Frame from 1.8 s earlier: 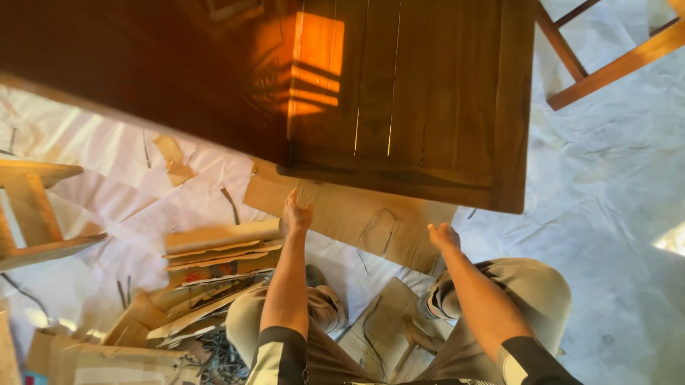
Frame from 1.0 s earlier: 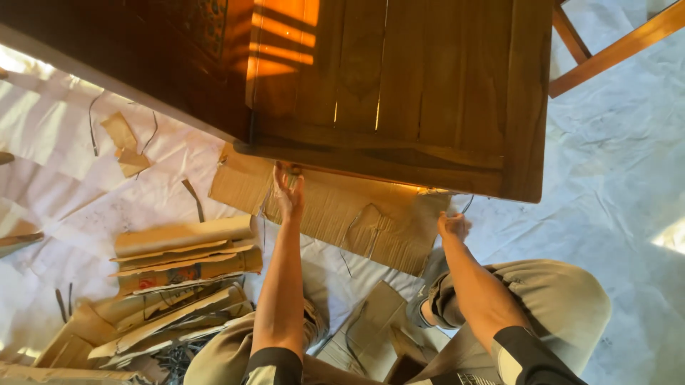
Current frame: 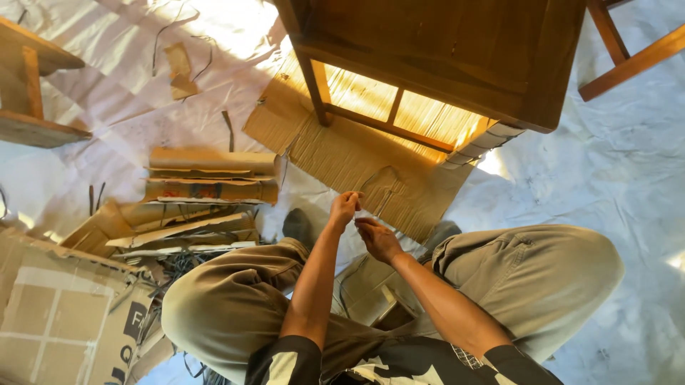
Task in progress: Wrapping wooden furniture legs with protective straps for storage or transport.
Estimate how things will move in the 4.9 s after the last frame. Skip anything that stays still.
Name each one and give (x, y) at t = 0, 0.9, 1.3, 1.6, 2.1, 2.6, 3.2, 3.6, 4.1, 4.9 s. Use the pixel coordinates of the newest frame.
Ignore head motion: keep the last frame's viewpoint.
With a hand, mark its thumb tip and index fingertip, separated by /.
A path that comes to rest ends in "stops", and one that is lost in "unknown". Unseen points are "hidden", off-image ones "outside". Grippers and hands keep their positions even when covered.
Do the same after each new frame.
large flat cardboard sheet: (359, 155) (359, 155) (359, 155) (359, 155) (359, 155) (359, 155) (368, 155) (372, 149) (378, 147) (377, 171)
thin black strap: (377, 201) (375, 199) (376, 180) (376, 182) (324, 163) (357, 151) stops
left hand: (358, 194)/(363, 195) (359, 235)/(359, 231) (353, 201)/(348, 197) (344, 204)/(342, 205) (292, 187)/(271, 179) (317, 116)/(304, 104) (289, 150)/(277, 167) (304, 149)/(300, 161) (317, 167)/(316, 177) (315, 200)/(315, 205)
right hand: (360, 232)/(355, 226) (387, 227)/(391, 223) (395, 222)/(398, 220) (401, 216)/(399, 214) (474, 153)/(470, 161) (471, 174)/(482, 173) (449, 188)/(453, 193) (467, 172)/(468, 176) (475, 158)/(477, 161) (468, 184)/(486, 177)

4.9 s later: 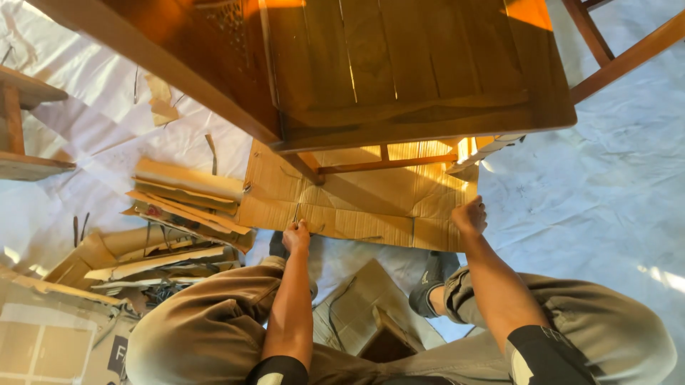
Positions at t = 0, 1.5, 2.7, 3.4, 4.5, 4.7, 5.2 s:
large flat cardboard sheet: (364, 192) (271, 177) stops
rolled cardboard tube tied with a strap: hidden (131, 252) (131, 252) (138, 251) (212, 235) (217, 203) (242, 199)
narrow folded cardboard strip: hidden outside outside outside outside outside (120, 300)
curled cardboard piece with red and blue print: (187, 221) (187, 221) (198, 203) (200, 196) stops
left hand: (302, 221)/(302, 226) (260, 228)/(250, 223) (252, 231)/(246, 222) (220, 258)/(210, 256) (269, 224)/(261, 219) (248, 237)/(243, 238) (251, 248)/(250, 249)
right hand: (460, 204)/(479, 197) (322, 242)/(318, 228) (316, 239)/(316, 231) (316, 239)/(315, 232) (277, 221)/(297, 225) (269, 215)/(283, 230) (305, 207)/(320, 196)

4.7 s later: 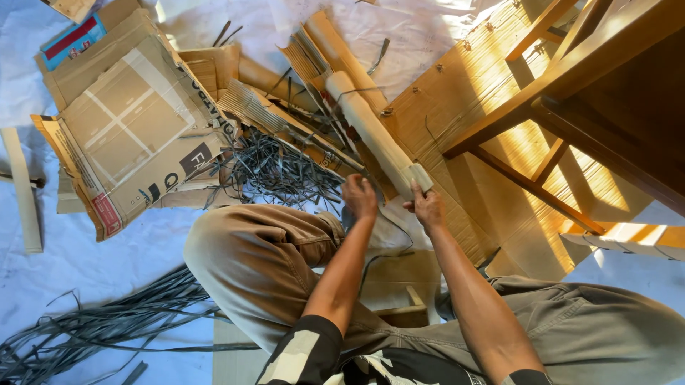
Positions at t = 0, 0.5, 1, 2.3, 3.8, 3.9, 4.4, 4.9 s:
thin black strap: (405, 232) (405, 232) (405, 232) (405, 232) (405, 232) (398, 237) (388, 232) (426, 228)
rolled cardboard tube tied with a strap: (372, 134) (373, 144) (384, 148) stops
narrow folded cardboard strip: (308, 135) (320, 163) (443, 245) (531, 204) stops
left hand: (367, 180)/(362, 177) (352, 188)/(349, 188) (454, 263)/(444, 244) (504, 194)/(526, 188) (417, 210)/(420, 203) (403, 207)/(403, 204) (394, 208)/(393, 202) (442, 221)/(437, 220)
right hand: (412, 180)/(407, 200) (426, 195)/(439, 196) (435, 225)/(431, 226) (551, 226)/(562, 211) (457, 239)/(458, 237) (443, 242)/(441, 237) (405, 264)/(404, 251) (468, 234)/(461, 227)

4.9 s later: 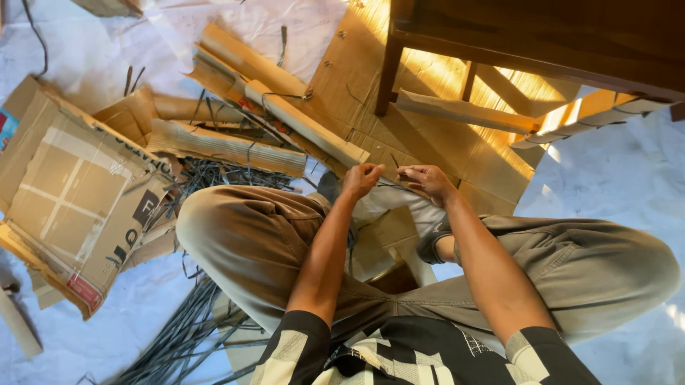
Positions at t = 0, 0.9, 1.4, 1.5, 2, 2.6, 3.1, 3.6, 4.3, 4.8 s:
thin black strap: (390, 182) (429, 159) (450, 162) (455, 161) (472, 159) (482, 167) (487, 141) (488, 136) (488, 140) (490, 132)
narrow folded cardboard strip: (466, 112) (466, 112) (466, 112) (466, 112) (466, 112) (466, 112) (453, 107) (437, 111) stops
left hand: (382, 170)/(380, 171) (435, 156)/(432, 153) (459, 151)/(451, 154) (465, 149)/(456, 152) (482, 150)/(476, 153) (490, 128)/(500, 117) (488, 122)/(490, 113) (497, 126)/(488, 125) (492, 118)/(497, 114) (513, 115)/(494, 121)
right hand: (406, 172)/(399, 168) (431, 156)/(434, 151) (453, 161)/(453, 163) (457, 161)/(458, 163) (473, 160)/(472, 164) (489, 170)/(485, 177) (495, 141)/(489, 145) (509, 115)/(503, 126) (497, 132)/(491, 140) (512, 115)/(505, 120)

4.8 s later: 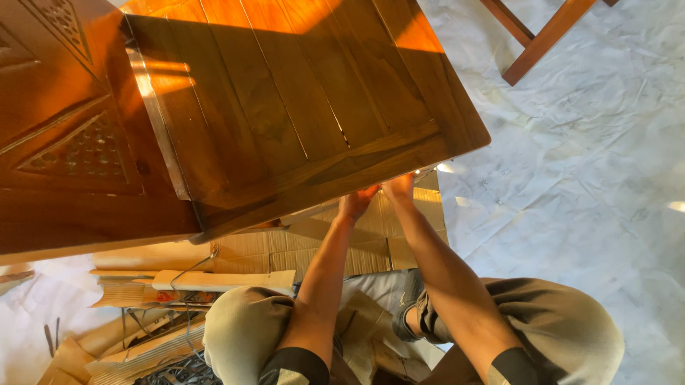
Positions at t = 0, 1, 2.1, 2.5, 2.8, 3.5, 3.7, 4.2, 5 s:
left hand: (387, 175)/(376, 187) (376, 183)/(376, 185) (378, 191)/(372, 185) (367, 192)/(382, 191) (363, 190)/(383, 185) (369, 176)/(369, 178) (376, 187)/(374, 184) (366, 191)/(374, 182) (376, 184)/(376, 185)
right hand: (390, 168)/(388, 174) (394, 194)/(394, 187) (386, 206)/(388, 208) (381, 200)/(382, 202) (388, 195)/(390, 195) (381, 194)/(381, 192) (386, 192)/(382, 194) (383, 194)/(385, 195) (380, 190)/(380, 185)

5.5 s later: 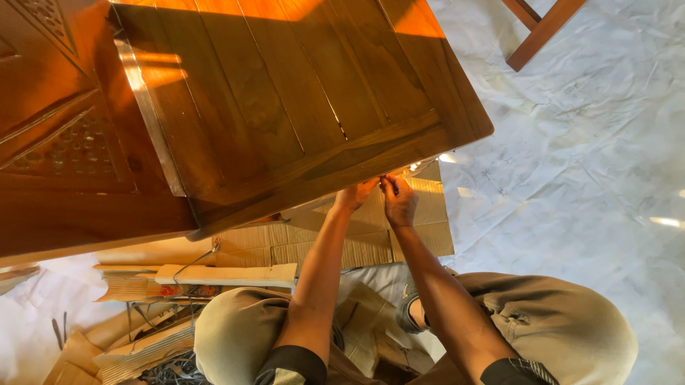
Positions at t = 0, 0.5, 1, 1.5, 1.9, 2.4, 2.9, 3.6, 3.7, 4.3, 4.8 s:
thin black strap: (381, 182) (381, 183) (384, 183) (381, 181) (379, 181) (380, 181) (378, 181) (382, 183) (382, 183) (382, 181) (377, 216)
narrow folded cardboard strip: (318, 203) (318, 205) (320, 203) (318, 203) (319, 202) (320, 201) (319, 201) (320, 198) (320, 198) (325, 194) (332, 185)
left hand: (371, 180)/(371, 169) (373, 180)/(380, 176) (363, 180)/(379, 172) (360, 181)/(379, 171) (364, 179)/(374, 166) (369, 173)/(373, 178) (368, 184)/(376, 174) (374, 175)/(373, 170) (376, 170)/(375, 169) (375, 168)/(376, 166) (361, 220)/(367, 212)
right hand: (384, 181)/(385, 177) (383, 181)/(385, 178) (386, 178)/(390, 181) (380, 178)/(381, 180) (381, 180)/(382, 179) (382, 180)/(382, 177) (379, 181)/(381, 178) (381, 186)/(390, 184) (381, 186)/(390, 183) (382, 189)/(392, 182) (373, 221)/(380, 215)

